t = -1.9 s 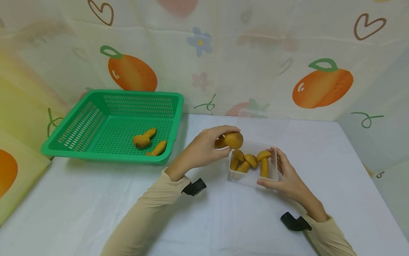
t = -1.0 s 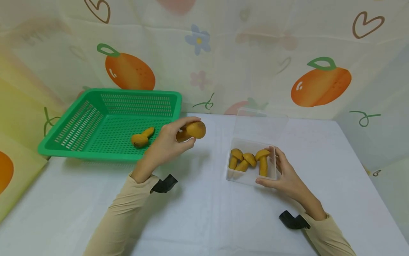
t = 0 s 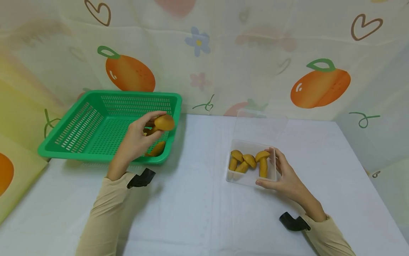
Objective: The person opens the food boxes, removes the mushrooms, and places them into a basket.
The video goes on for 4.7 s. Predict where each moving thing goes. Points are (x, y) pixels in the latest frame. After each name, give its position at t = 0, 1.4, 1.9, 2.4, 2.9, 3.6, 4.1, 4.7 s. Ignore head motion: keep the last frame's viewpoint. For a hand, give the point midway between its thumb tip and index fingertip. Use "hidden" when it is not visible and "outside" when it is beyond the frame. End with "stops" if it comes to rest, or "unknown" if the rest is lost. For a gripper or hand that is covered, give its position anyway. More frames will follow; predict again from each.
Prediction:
yellow-brown mushroom: (162, 125) (153, 136) (157, 139) stops
left hand: (162, 123) (153, 134) (153, 134) (156, 131) (169, 132) (195, 141) (212, 143) (234, 148)

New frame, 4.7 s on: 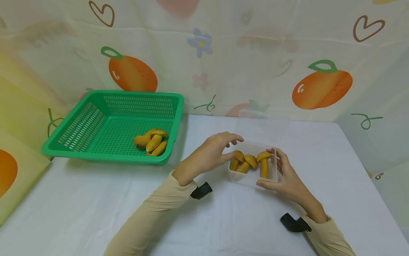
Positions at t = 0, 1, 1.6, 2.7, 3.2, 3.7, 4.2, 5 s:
slender-stemmed yellow mushroom: (264, 164) (264, 164) (264, 164) (263, 167) (257, 165) (250, 156) (238, 148) (228, 146)
left hand: (235, 148) (257, 155) (261, 157) (263, 168) (255, 164) (248, 155) (234, 148) (224, 149)

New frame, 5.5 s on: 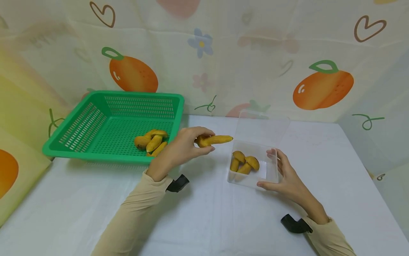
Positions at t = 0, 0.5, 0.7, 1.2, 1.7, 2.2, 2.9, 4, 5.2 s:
slender-stemmed yellow mushroom: (213, 140) (197, 135) (190, 133) (170, 129) (153, 126) (139, 129) (132, 132) (128, 144) (128, 144)
left hand: (211, 143) (194, 139) (187, 136) (168, 131) (151, 129) (138, 130) (131, 134) (132, 133) (155, 134)

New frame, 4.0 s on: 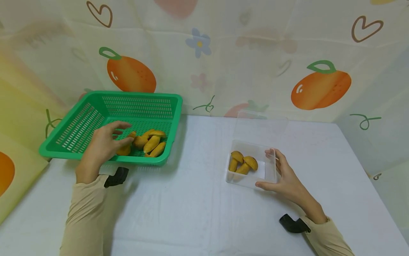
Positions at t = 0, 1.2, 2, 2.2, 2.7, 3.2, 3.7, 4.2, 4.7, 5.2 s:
left hand: (130, 133) (153, 135) (167, 139) (174, 142) (194, 152) (211, 154) (225, 154) (235, 156) (239, 157) (240, 159)

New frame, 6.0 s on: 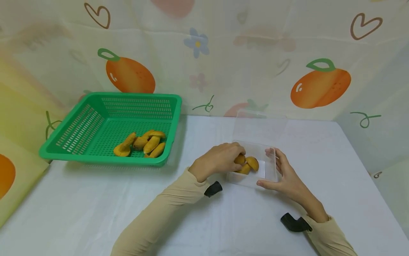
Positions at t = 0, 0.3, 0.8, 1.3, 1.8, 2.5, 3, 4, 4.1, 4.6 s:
thick-stemmed yellow mushroom: (238, 161) (238, 161) (239, 160) (234, 154) (230, 154) (224, 157) (219, 157) (180, 135) (175, 132) (158, 125)
left hand: (239, 161) (239, 161) (239, 158) (233, 149) (224, 149) (221, 160) (217, 161) (178, 138) (173, 136) (155, 128)

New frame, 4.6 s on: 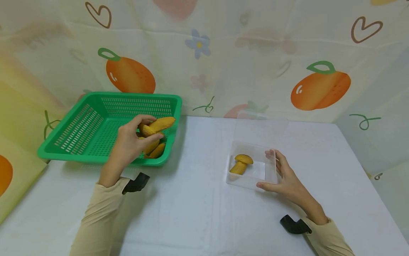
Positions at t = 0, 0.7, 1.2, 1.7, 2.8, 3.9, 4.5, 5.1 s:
thick-stemmed yellow mushroom: (158, 126) (145, 124) (145, 127) (144, 129) (146, 132) stops
left hand: (155, 129) (143, 127) (142, 130) (139, 132) (146, 128) (173, 137) (195, 146) (218, 150)

